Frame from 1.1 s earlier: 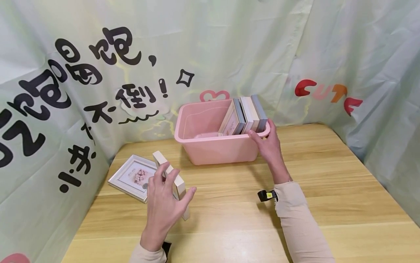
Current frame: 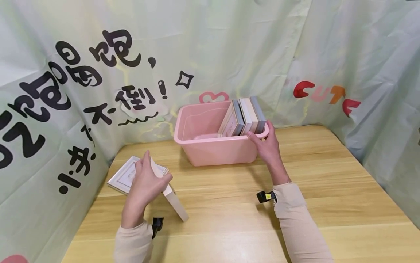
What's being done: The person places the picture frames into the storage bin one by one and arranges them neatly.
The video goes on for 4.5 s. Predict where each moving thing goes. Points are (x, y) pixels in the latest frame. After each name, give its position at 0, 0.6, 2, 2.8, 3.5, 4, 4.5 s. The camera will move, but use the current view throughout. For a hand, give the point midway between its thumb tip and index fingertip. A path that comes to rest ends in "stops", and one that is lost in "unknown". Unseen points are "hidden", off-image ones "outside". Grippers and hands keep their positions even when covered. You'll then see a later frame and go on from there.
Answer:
cream wooden picture frame: (167, 189) (172, 186) (176, 146) (189, 121) (201, 107) (207, 105) (209, 108)
left hand: (160, 163) (169, 161) (178, 113) (190, 80) (199, 67) (207, 66) (208, 69)

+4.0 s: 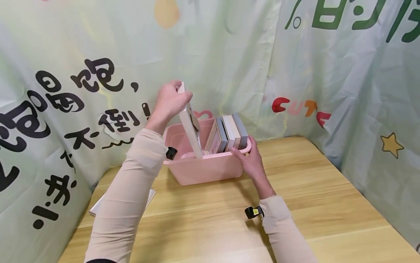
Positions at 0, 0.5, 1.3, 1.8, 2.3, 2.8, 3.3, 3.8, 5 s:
cream wooden picture frame: (190, 123) (192, 125) (196, 135) (200, 138) (202, 140) (204, 142) (207, 142) (212, 142) (213, 140)
left hand: (187, 87) (189, 89) (198, 104) (203, 110) (204, 117) (208, 122) (212, 124) stops

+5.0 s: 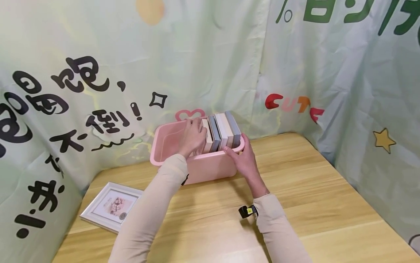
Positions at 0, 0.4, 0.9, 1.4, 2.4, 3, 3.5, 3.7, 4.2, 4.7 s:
left hand: (206, 121) (196, 123) (174, 128) (151, 130) (134, 155) (142, 179) (144, 190) (142, 195) (143, 200) (143, 199)

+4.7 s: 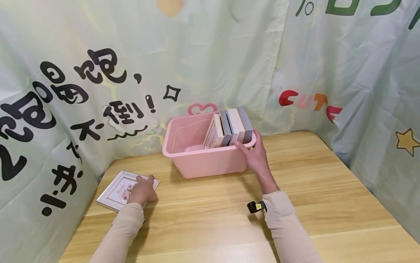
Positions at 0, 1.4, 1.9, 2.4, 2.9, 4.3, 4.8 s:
white picture frame: (127, 191) (127, 189) (125, 187) (125, 185) (123, 182) hidden (126, 182)
left hand: (154, 189) (154, 179) (153, 175) (153, 168) (150, 165) (137, 153) (135, 149)

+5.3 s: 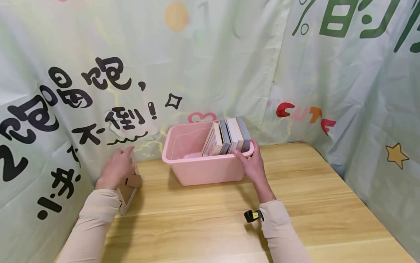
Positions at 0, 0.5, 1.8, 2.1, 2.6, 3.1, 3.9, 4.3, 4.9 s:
white picture frame: (127, 183) (125, 181) (130, 165) (132, 159) (135, 151) (141, 141) (147, 123) (157, 116) (170, 119)
left hand: (134, 156) (132, 159) (134, 139) (135, 133) (135, 124) (141, 113) (146, 93) (156, 86) (171, 89)

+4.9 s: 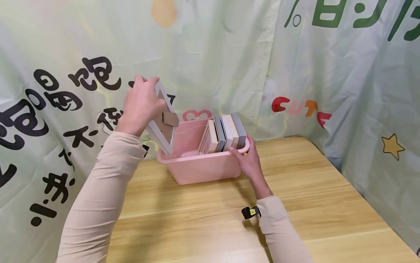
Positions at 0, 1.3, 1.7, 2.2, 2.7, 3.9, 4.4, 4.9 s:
white picture frame: (161, 118) (178, 135) (180, 138) (184, 141) (188, 142) (194, 143) (202, 143) (205, 142)
left hand: (161, 88) (180, 105) (185, 109) (190, 118) (192, 122) (200, 125) (209, 129) (211, 126)

